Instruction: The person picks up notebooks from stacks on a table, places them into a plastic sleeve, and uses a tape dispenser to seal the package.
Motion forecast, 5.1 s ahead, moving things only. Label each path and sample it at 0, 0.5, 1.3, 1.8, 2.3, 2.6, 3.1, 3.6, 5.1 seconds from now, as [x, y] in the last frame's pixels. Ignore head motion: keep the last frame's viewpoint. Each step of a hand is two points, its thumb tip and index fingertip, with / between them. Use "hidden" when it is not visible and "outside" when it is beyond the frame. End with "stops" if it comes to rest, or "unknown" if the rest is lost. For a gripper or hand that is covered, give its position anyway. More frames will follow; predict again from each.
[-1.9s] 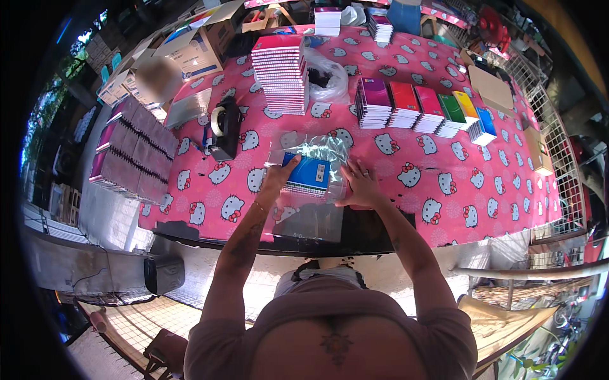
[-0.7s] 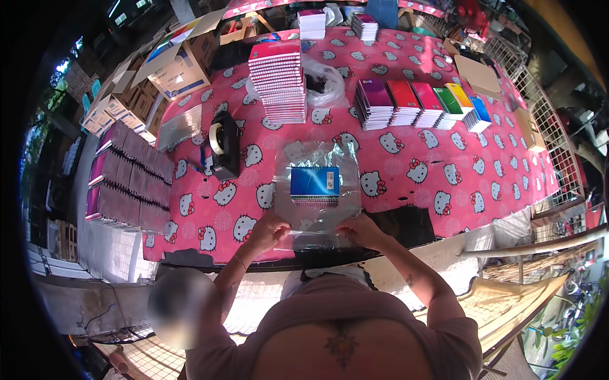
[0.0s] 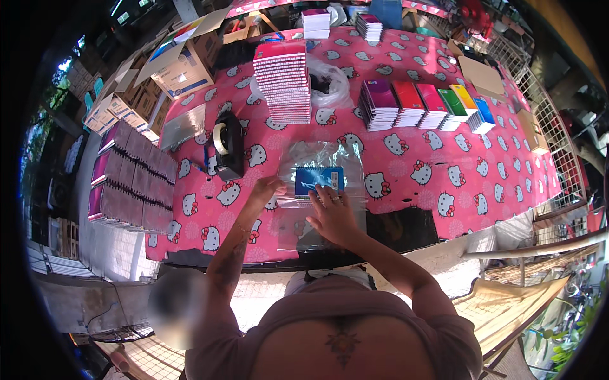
left hand: [281, 181]/[284, 183] [298, 159]/[298, 168] [323, 153]/[326, 148] [324, 154]/[326, 151] [325, 186]/[328, 178] [325, 189]/[325, 181] [307, 178]/[305, 166] [222, 163]/[223, 164] [330, 199]/[322, 181]
right hand: [311, 219]/[313, 194] [312, 217]/[313, 194] [317, 215]/[315, 193] [317, 216]/[314, 193] [317, 216]/[316, 196] [317, 216]/[321, 192] [333, 204]/[334, 181] [335, 207]/[333, 184] [320, 165]/[320, 163]

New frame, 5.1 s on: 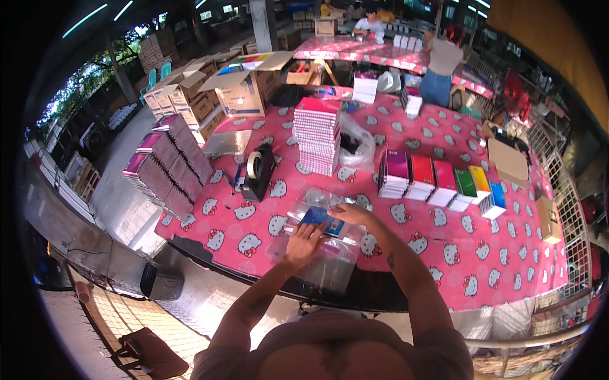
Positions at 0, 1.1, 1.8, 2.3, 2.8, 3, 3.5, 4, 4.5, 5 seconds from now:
small bundle of spiral notebooks with blue and purple covers: [323, 224] [329, 230] [316, 234] [316, 236] [315, 235] [314, 237] [318, 233] stops
clear plastic wrapping sheet: [323, 226] [329, 229] [307, 232] [307, 233] [306, 232] [306, 234] [312, 231] [320, 233] [322, 235] [319, 229]
left hand: [326, 243]/[323, 225] [320, 245]/[318, 219] [242, 193]/[244, 192] [246, 192]/[246, 195] [241, 194]/[242, 196] [238, 191]/[233, 190] [308, 221]/[315, 211] [302, 222]/[311, 219] [332, 220]/[327, 187] [309, 215]/[310, 201]
right hand: [327, 212]/[330, 211] [335, 243]/[342, 217] [306, 233]/[309, 217] [308, 238]/[313, 221] [306, 238]/[309, 221] [306, 238]/[309, 220] [304, 237]/[309, 223] [330, 252]/[332, 229] [327, 252]/[323, 233] [325, 221]/[324, 210]

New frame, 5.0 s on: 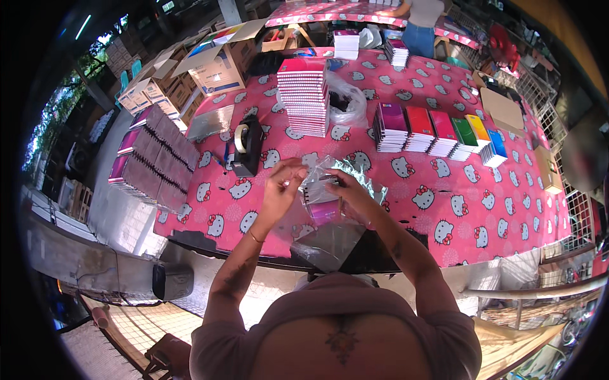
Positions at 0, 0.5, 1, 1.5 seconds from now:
left hand: [308, 181]/[307, 165] [319, 202]/[320, 175] [317, 193]/[319, 183] [313, 174]/[308, 167]
right hand: [326, 185]/[322, 173] [335, 188]/[329, 171] [332, 202]/[329, 188] [334, 190]/[342, 168]

